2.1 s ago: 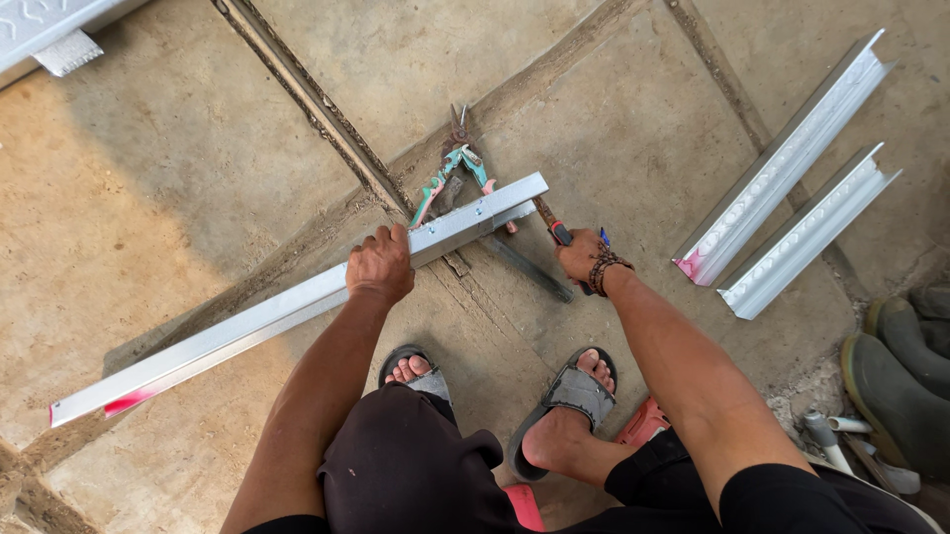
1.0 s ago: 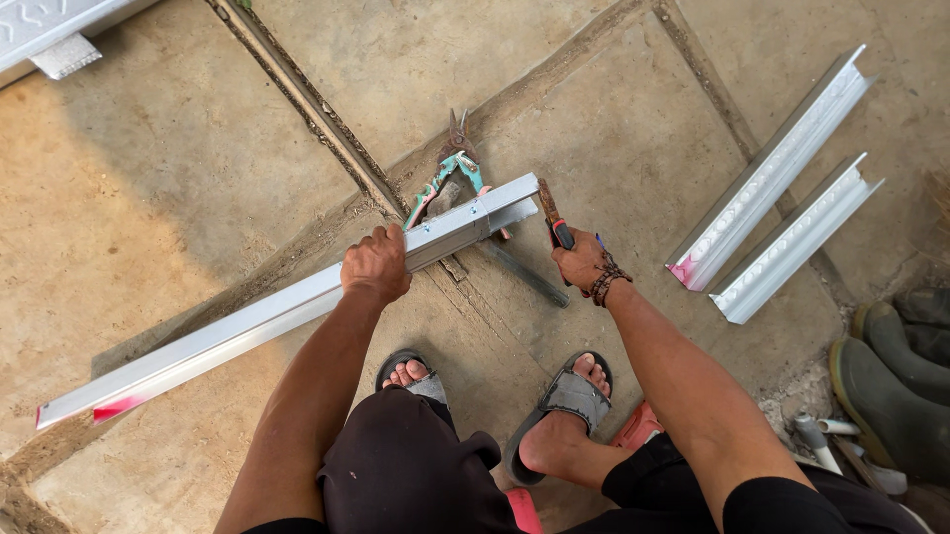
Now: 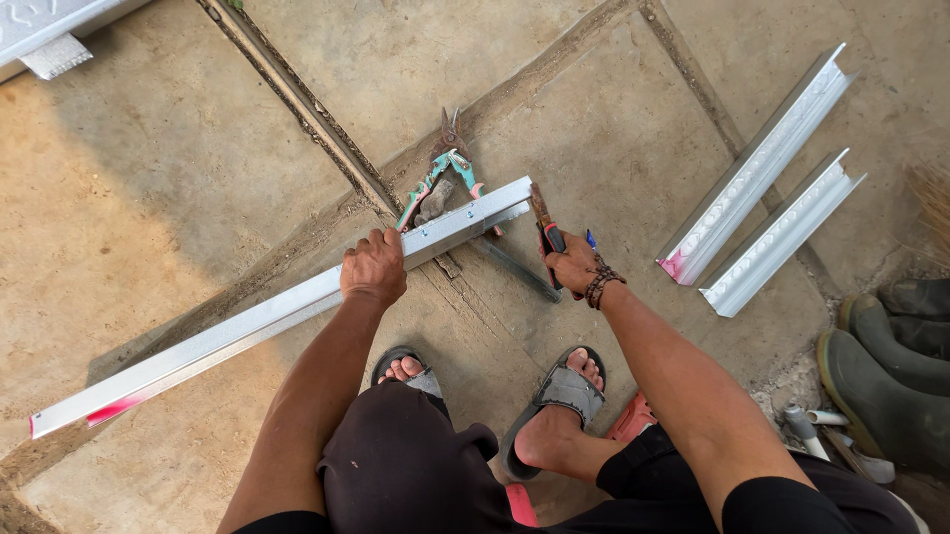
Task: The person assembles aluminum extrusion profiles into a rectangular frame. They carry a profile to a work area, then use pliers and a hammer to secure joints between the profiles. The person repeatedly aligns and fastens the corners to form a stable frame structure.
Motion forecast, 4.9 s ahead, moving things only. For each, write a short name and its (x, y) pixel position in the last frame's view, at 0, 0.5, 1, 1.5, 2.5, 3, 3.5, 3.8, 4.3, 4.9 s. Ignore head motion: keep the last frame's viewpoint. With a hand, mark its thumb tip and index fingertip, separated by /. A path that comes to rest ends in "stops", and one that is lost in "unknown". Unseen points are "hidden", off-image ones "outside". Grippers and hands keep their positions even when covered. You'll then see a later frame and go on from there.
long silver metal profile with screws: (285, 309) (284, 309) (283, 313) (283, 311) (282, 321) (281, 317) (282, 326) (278, 325) (275, 321) (276, 330)
red and black handled pliers: (551, 237) (551, 239) (553, 239) (560, 256) (546, 264) (542, 262) (547, 269) (540, 257) (543, 247) (542, 257)
left hand: (396, 271)/(386, 247) (395, 271)/(386, 248) (393, 270)/(387, 251) (404, 275)/(387, 247) (400, 291)/(382, 260) stops
right hand: (547, 258)/(546, 248) (543, 259)/(543, 243) (552, 262)/(553, 258) (558, 284)/(562, 281) (540, 282)/(542, 267) (533, 274)/(538, 271) (542, 288)/(545, 284) (535, 275)/(538, 260) (534, 263)/(539, 261) (534, 258)/(541, 274)

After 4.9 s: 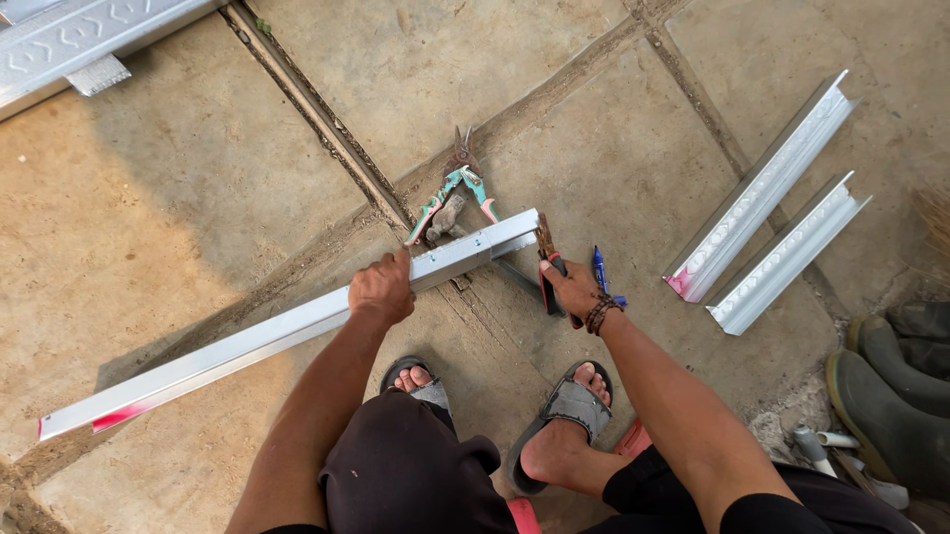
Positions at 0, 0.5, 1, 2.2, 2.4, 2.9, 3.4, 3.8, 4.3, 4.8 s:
long silver metal profile with screws: (291, 328) (291, 332) (291, 341) (288, 343) stops
red and black handled pliers: (551, 264) (553, 275) (550, 289) (551, 288) (551, 291) (554, 297) (561, 291) (561, 291) (560, 297) (550, 299)
left hand: (406, 296)/(397, 265) (408, 296)/(401, 276) (409, 313)/(403, 287) (412, 316)/(403, 288) stops
right hand: (543, 265)/(549, 281) (543, 294)/(557, 285) (549, 312)/(555, 308) (544, 312)/(543, 304) (544, 317)/(543, 307) (550, 322)/(551, 320) (562, 317)/(563, 311) (553, 311)/(555, 308) (557, 321)/(556, 315) (548, 320)/(550, 300)

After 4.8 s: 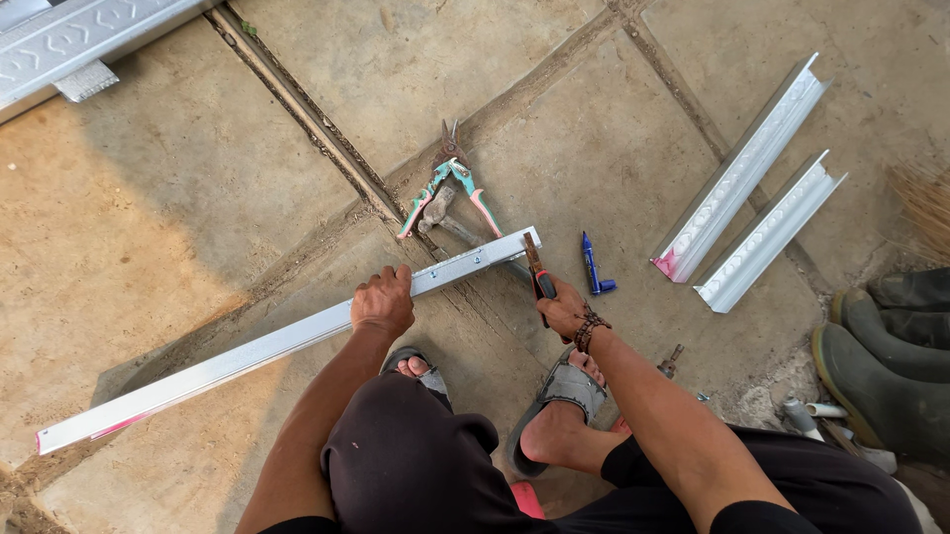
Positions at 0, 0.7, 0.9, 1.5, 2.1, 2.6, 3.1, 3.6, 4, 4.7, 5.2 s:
right hand: (540, 302)/(541, 283) (538, 302)/(539, 296) (542, 302)/(535, 292) (525, 301)/(538, 304) (537, 307)/(536, 297) (531, 311)/(531, 281) (531, 310)/(534, 288) (532, 309)/(533, 307) (534, 314)/(536, 307) (535, 311)/(538, 300) (539, 315)/(541, 312)

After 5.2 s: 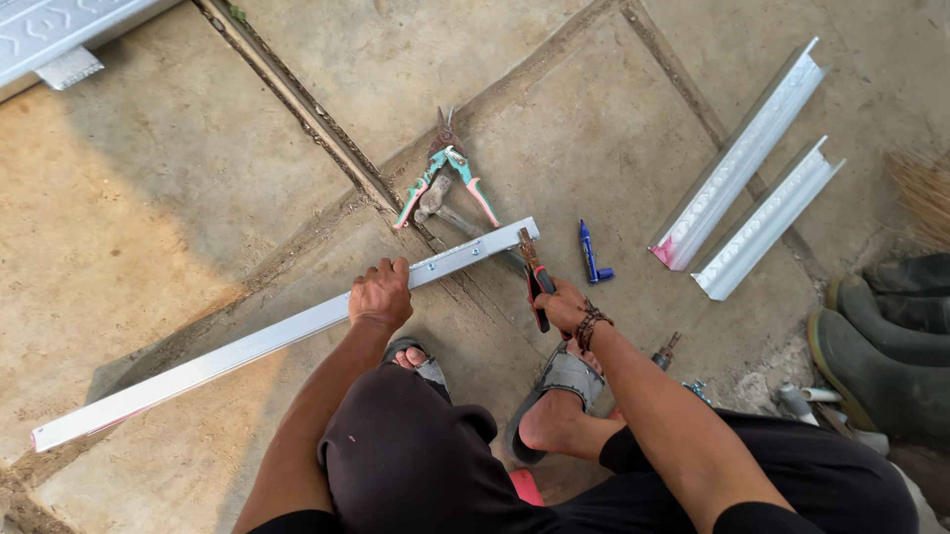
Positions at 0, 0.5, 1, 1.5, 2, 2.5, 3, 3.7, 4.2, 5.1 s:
long silver metal profile with screws: (289, 329) (286, 331) (288, 330) (289, 330) (289, 332) (285, 309) (288, 306) (283, 300) (145, 125) (492, 26)
red and black handled pliers: (537, 277) (546, 282) (546, 286) (548, 286) (553, 283) (594, 281) (620, 297) (628, 305) stops
hammer with grey handle: (475, 231) (475, 231) (475, 231) (475, 231) (475, 231) (475, 231) (475, 231) (484, 251) (505, 236) (575, 278)
left hand: (400, 292)/(398, 276) (400, 292)/(398, 275) (400, 293)/(397, 275) (400, 294)/(396, 274) (400, 295)/(396, 277) (397, 290)/(381, 240) (399, 300)/(371, 235) (324, 263)/(321, 282) (234, 167)/(171, 166) (505, 39)/(472, 15)
right hand: (537, 301)/(538, 298) (544, 307)/(548, 298) (540, 302)/(543, 294) (544, 307)/(544, 301) (545, 300)/(550, 294) (594, 300)/(591, 283) (620, 311)/(614, 303) (511, 286)/(515, 258) (530, 270)/(535, 261) (570, 323)/(575, 334)

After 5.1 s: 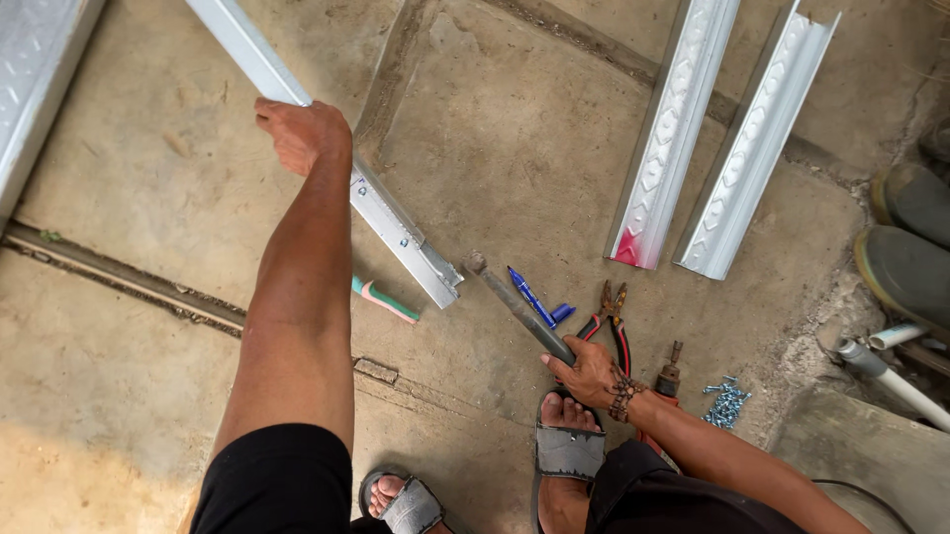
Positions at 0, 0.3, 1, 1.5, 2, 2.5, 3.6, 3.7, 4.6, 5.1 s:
long silver metal profile with screws: (291, 95) (296, 107) (360, 113) (391, 106) (390, 106) (395, 107) (388, 106) (377, 111) (377, 102) (392, 103)
red and black handled pliers: (610, 319) (610, 319) (610, 319) (610, 319) (610, 319) (610, 319) (610, 319) (610, 319) (592, 336) (473, 300)
hammer with grey handle: (525, 314) (517, 307) (541, 309) (534, 323) (531, 330) (533, 324) (524, 263) (534, 249) (560, 219) (560, 219)
left hand: (315, 100)/(261, 99) (352, 139)/(272, 141) (422, 213)/(371, 180) (434, 192)/(380, 155) (430, 187)/(380, 150) (431, 190)/(383, 150) (433, 227)/(407, 210) (421, 231)/(402, 213) (419, 228)/(398, 213) (439, 224)/(416, 207)
right hand: (545, 358)/(559, 361) (535, 350)/(548, 351) (549, 357)/(556, 357) (546, 368)/(558, 372) (546, 370)/(555, 370) (548, 368)/(553, 367) (544, 301)/(562, 293) (554, 283)/(572, 274) (566, 373)/(605, 336) (465, 348)/(485, 287)

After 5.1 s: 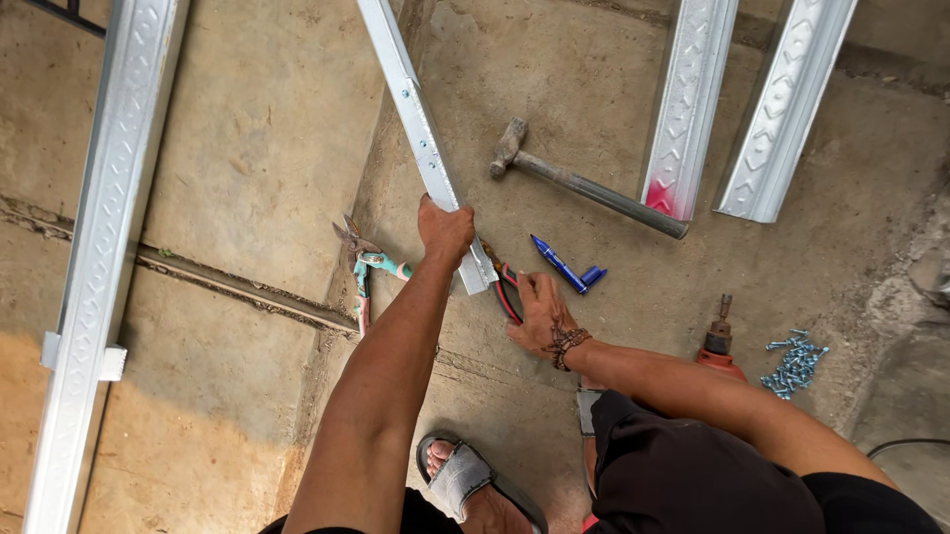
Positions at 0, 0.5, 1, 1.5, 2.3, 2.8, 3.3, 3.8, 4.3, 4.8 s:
hammer with grey handle: (586, 187) (587, 189) (559, 275) (549, 294) (553, 290) (556, 289) (547, 293) (548, 293) stops
right hand: (501, 324)/(516, 263) (585, 230)/(603, 173) (575, 309)/(588, 300) (571, 323)/(592, 321) (573, 317)/(597, 317) (577, 318)/(596, 326) (569, 324)/(591, 328) (569, 323)/(593, 327) stops

